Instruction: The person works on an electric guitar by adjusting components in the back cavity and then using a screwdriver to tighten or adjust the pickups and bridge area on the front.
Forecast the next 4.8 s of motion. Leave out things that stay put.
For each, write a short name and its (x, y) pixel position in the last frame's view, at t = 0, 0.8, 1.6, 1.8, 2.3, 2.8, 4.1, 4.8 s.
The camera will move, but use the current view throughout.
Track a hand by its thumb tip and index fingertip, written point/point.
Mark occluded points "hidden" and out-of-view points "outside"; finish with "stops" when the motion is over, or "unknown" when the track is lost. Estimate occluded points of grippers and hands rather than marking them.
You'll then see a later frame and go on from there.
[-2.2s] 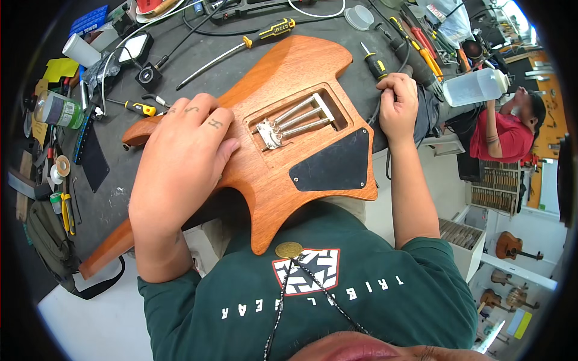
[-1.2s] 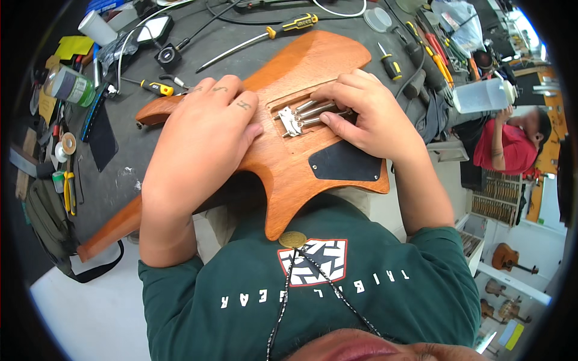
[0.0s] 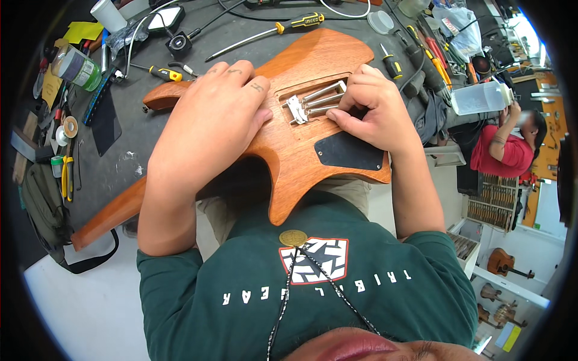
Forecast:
headless electric guitar with blue and orange top: (275, 117) (261, 120) (275, 132) (336, 160) (321, 150) (277, 133) (273, 133) (272, 139)
left hand: (263, 111)/(257, 92) (150, 194)/(137, 166) (138, 211)/(122, 185) (129, 223)/(119, 201) (131, 195)/(129, 170) (142, 179)/(138, 158) (159, 168)/(142, 163) (161, 167)/(130, 177)
right hand: (334, 115)/(349, 110) (368, 44)/(372, 41) (448, 11)/(422, 15) (551, 98)/(520, 45) (497, 149)/(465, 131) (392, 121)/(389, 124) (346, 101)/(353, 87) (306, 137)/(303, 126)

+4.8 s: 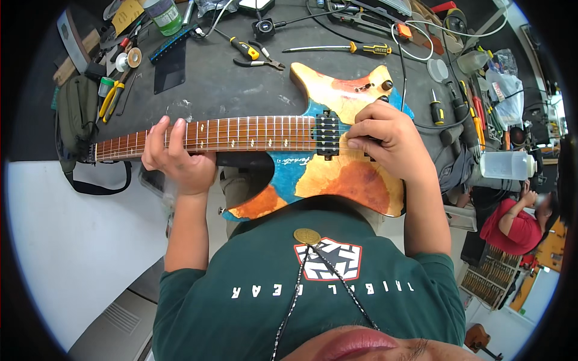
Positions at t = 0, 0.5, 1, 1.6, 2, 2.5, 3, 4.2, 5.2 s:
right hand: (352, 147)/(353, 136) (370, 125)/(374, 118) (380, 96)/(389, 97) (387, 83)/(391, 79) (361, 92)/(363, 88) (357, 87)/(369, 82) (361, 84)/(370, 79) (350, 139)/(359, 140) (350, 156)/(364, 151)

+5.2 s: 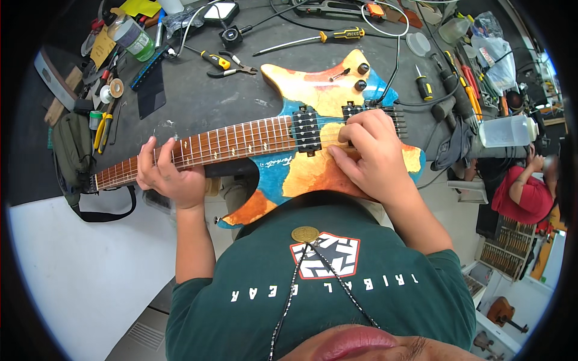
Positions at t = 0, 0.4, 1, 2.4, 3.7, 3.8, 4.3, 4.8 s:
left hand: (193, 140)/(172, 138) (190, 139)/(171, 138) (190, 139)/(169, 140) (192, 141)/(174, 139) (194, 144)/(185, 151) (193, 143)/(182, 144) (193, 141)/(181, 134) (197, 139)/(174, 141)
right hand: (337, 148)/(348, 141) (335, 150)/(346, 142) (402, 100)/(406, 93) (393, 105)/(394, 97) (390, 103)/(392, 98) (389, 104)/(391, 97) (392, 104)/(393, 96) (268, 21)/(265, 13)

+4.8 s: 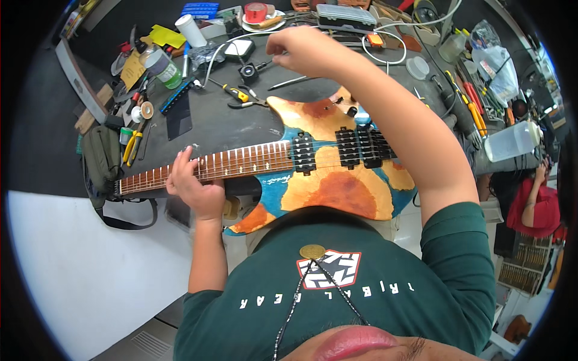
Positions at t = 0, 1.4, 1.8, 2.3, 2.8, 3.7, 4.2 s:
right hand: (276, 59)/(274, 52) (267, 71)/(261, 51) (320, 163)/(320, 144) (325, 163)/(324, 151) (327, 158)/(327, 148) (317, 159)/(322, 141) (320, 154)/(323, 143)

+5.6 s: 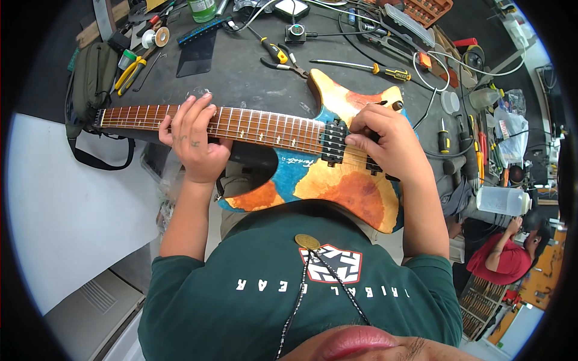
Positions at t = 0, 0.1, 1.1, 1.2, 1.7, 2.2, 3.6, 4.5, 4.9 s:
left hand: (229, 122)/(214, 107) (228, 123)/(214, 107) (227, 121)/(216, 99) (228, 124)/(220, 100) (225, 118)/(210, 96) (225, 119)/(212, 95) (226, 118)/(211, 106) stops
right hand: (352, 140)/(358, 130) (352, 140)/(358, 129) (348, 134)/(360, 130) (349, 133)/(361, 128) (374, 126)/(378, 114) (411, 148)/(416, 141) (411, 147)/(417, 143) (411, 149)/(418, 145) (410, 143)/(413, 137)

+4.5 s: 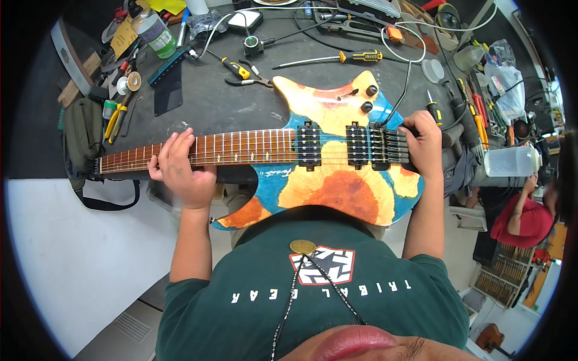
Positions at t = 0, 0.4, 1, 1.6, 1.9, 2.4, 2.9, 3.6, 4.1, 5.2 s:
left hand: (211, 145)/(190, 136) (210, 143)/(190, 135) (209, 145)/(189, 137) (214, 145)/(188, 142) (213, 147)/(188, 143) (211, 144)/(189, 144) (211, 147)/(198, 139) (209, 147)/(201, 143) (208, 147)/(199, 137) (210, 147)/(199, 143)

